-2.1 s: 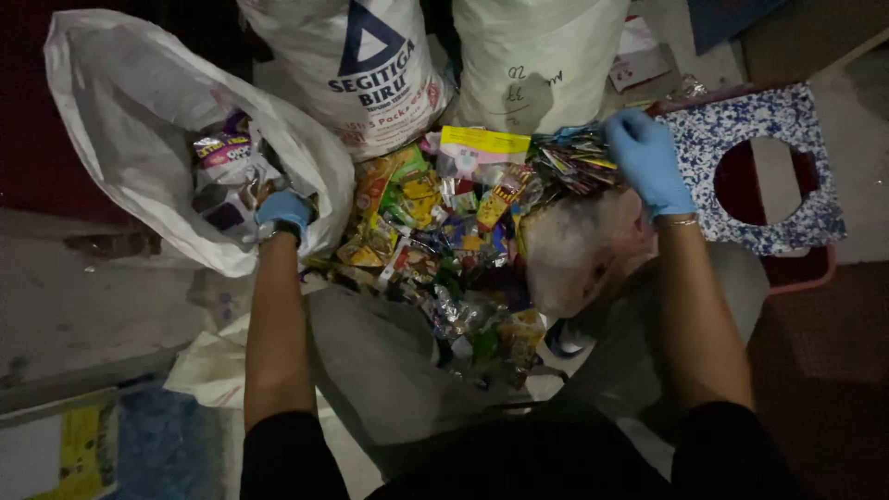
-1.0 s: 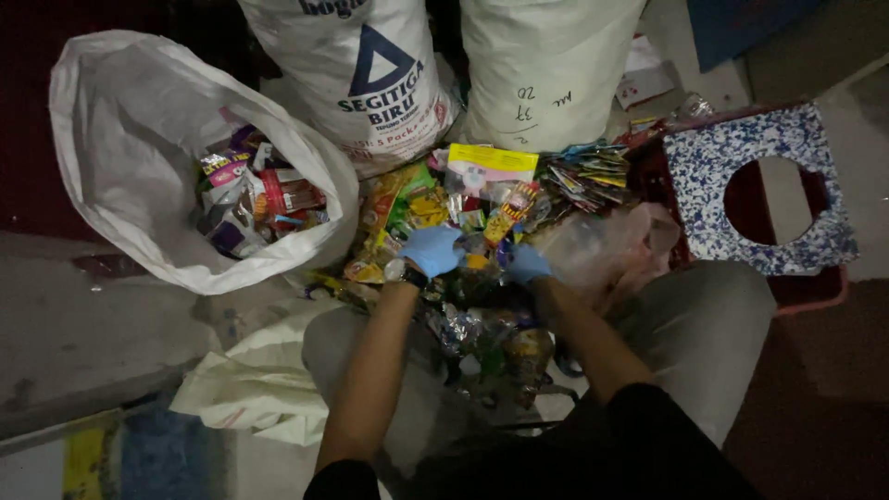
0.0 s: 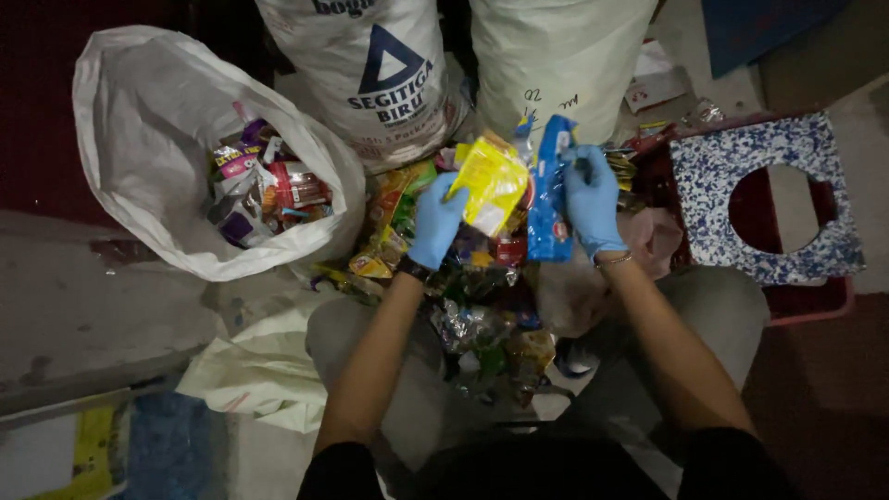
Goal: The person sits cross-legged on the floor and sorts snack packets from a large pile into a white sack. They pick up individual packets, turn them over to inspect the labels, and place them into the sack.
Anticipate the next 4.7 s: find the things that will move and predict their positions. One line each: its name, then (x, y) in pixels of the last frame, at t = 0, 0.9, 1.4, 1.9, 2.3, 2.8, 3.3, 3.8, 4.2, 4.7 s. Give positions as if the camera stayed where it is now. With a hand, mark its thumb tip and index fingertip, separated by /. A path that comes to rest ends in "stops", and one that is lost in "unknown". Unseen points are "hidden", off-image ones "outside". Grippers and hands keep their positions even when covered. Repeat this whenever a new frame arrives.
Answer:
yellow snack wrapper: (490, 183) (505, 186) (503, 193) (510, 221) (513, 224) (213, 159) (215, 230) stops
blue Slai O'lai wrapper: (550, 192) (538, 218) (519, 230) (523, 258) (528, 262) (521, 257) (527, 249) (498, 247) (507, 242) (515, 232)
left hand: (467, 190)/(465, 178) (462, 171)/(481, 171) (483, 181)/(478, 170) (498, 217)/(499, 202) (496, 225)/(499, 207) (221, 150)/(209, 131) (476, 221)/(469, 194) (500, 226)/(496, 212) (513, 239)/(504, 217) (516, 233)/(509, 217)
right hand: (574, 161)/(572, 156) (541, 185)/(526, 185) (531, 172)/(524, 161) (523, 214)/(521, 200) (529, 222)/(531, 203) (538, 234)/(535, 213) (537, 229)/(540, 202) (510, 249)/(517, 212) (525, 222)/(524, 218) (520, 229)/(524, 227)

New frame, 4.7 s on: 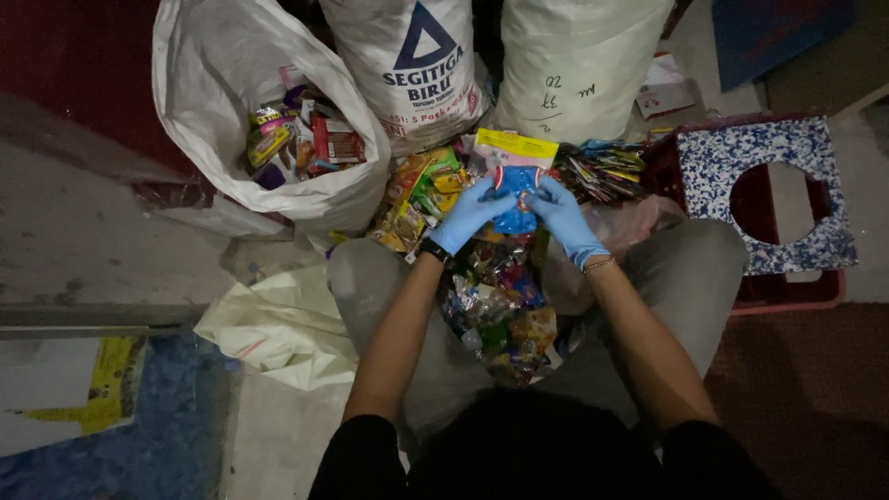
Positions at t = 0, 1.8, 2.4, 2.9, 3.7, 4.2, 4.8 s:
blue Slai O'lai wrapper: (515, 199) (527, 214) (530, 195) (529, 200) (523, 207) (509, 201) (520, 204)
left hand: (516, 199)/(511, 187) (513, 180)/(523, 160) (524, 192)/(523, 166) (614, 285)/(619, 266) (488, 181)/(494, 166) (510, 204)/(504, 181) (522, 198)/(520, 184)
right hand: (520, 196)/(524, 194) (541, 201)/(528, 194) (539, 193)/(522, 182) (553, 201)/(532, 190) (533, 202)/(515, 191) (536, 189)/(528, 172) (529, 197)/(530, 191)

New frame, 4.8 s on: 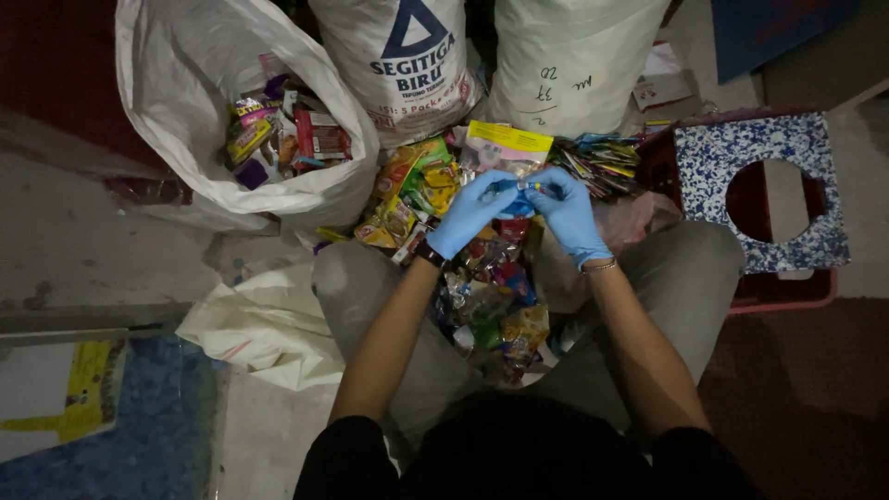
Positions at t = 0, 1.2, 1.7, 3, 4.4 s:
blue Slai O'lai wrapper: (518, 200) (521, 192) (518, 196) (261, 144) (261, 144)
left hand: (521, 195)/(518, 179) outside (516, 187)/(512, 174) (463, 195)/(466, 195) (500, 188)/(487, 182)
right hand: (528, 192)/(529, 187) (540, 189)/(531, 181) (528, 189)/(527, 184) (521, 260)/(533, 258) (540, 189)/(537, 184)

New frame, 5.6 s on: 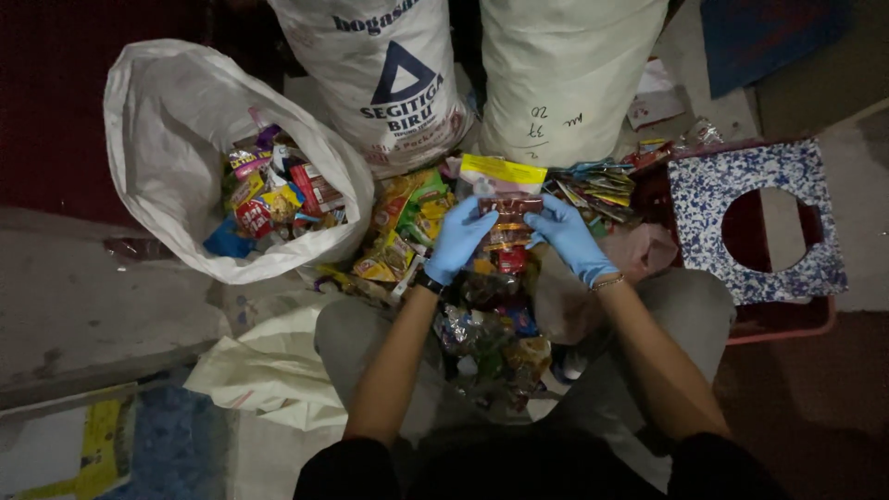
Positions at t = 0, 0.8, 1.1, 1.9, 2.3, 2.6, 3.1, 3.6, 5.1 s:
left hand: (497, 217)/(495, 205) (500, 224)/(497, 206) (505, 232)/(499, 208) (526, 234)/(515, 216) (511, 240)/(504, 230) (520, 244)/(511, 201) (503, 232)/(512, 214) (506, 230)/(507, 218) (473, 261)/(467, 258)
right hand: (530, 220)/(526, 201) (524, 220)/(518, 206) (515, 227)/(517, 223) (518, 224)/(523, 214) (502, 227)/(512, 216) (519, 218)/(524, 218) (517, 215)/(515, 219) (512, 225)/(519, 230) (583, 227)/(587, 227)

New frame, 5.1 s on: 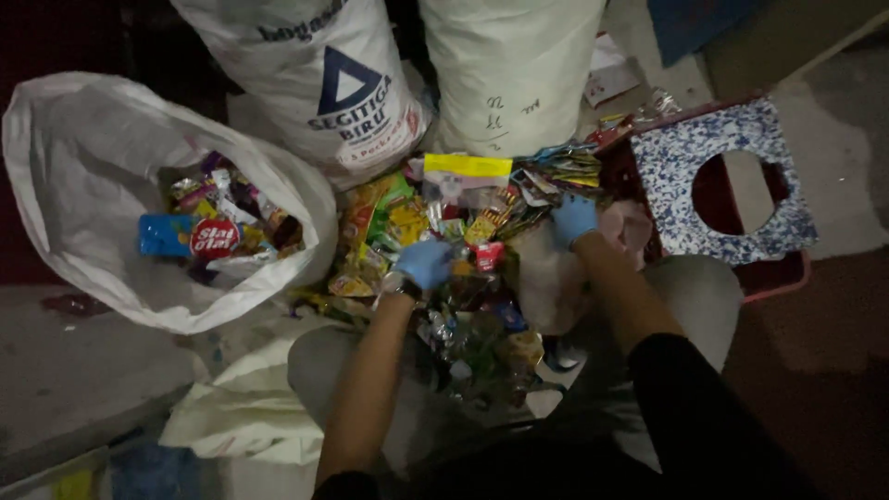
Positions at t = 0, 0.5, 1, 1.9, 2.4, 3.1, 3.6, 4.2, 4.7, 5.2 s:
small light blue wrapper: hidden (472, 185) (456, 205) (469, 220) (459, 215) (464, 212) (459, 204) (457, 205) (448, 206) (454, 211)
left hand: (450, 263)/(444, 260) (458, 223)/(443, 187) (458, 208)/(454, 196) (455, 210)/(451, 195) (452, 205)/(444, 192) (455, 210)/(451, 195) (454, 208)/(445, 193) (458, 211)/(456, 197) (448, 213)/(440, 206) (456, 212)/(453, 203)
right hand: (558, 213)/(561, 213) (498, 196)/(504, 199) (474, 204)/(469, 190) (480, 196)/(465, 197) (474, 206)/(473, 206) (479, 202)/(465, 194) (475, 189)/(457, 182) (470, 204)/(466, 199) (459, 220)/(454, 199) (462, 211)/(470, 224)

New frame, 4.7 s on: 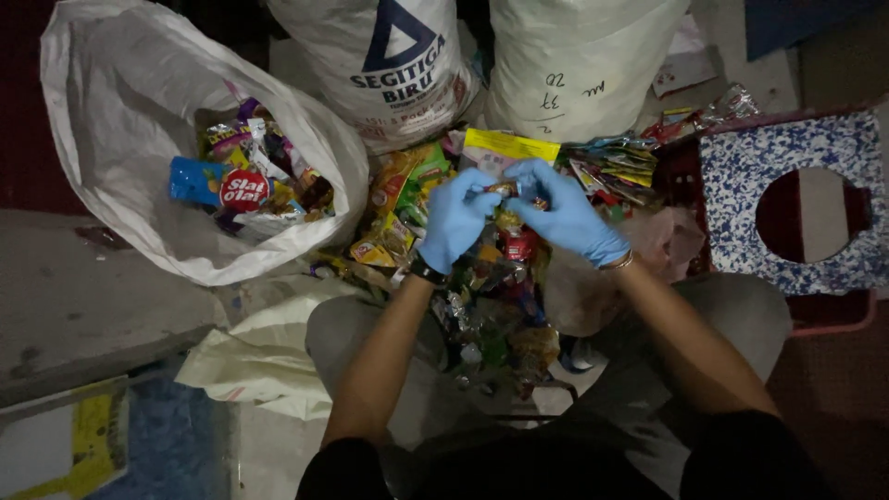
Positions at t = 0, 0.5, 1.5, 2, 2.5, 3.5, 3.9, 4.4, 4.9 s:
small light blue wrapper: (503, 189) (510, 195) (299, 158) stops
white wrapper with red lettering: hidden hidden hidden hidden (523, 160) (519, 179) (519, 184) (518, 186) (518, 179)
left hand: (500, 195)/(493, 187) (511, 197)/(510, 186) (444, 150)/(447, 139) (487, 208)/(485, 207) (513, 179)/(505, 159) (491, 172)/(490, 162) (492, 169)/(497, 160) (498, 183)/(508, 163) (507, 182)/(508, 174)
right hand: (512, 205)/(511, 182) (517, 196)/(524, 210) (613, 163)/(615, 161) (600, 194)/(600, 188) (553, 173)/(551, 168) (540, 172)/(537, 150) (554, 169)/(530, 169) (547, 182)/(541, 173) (538, 181)/(528, 164)

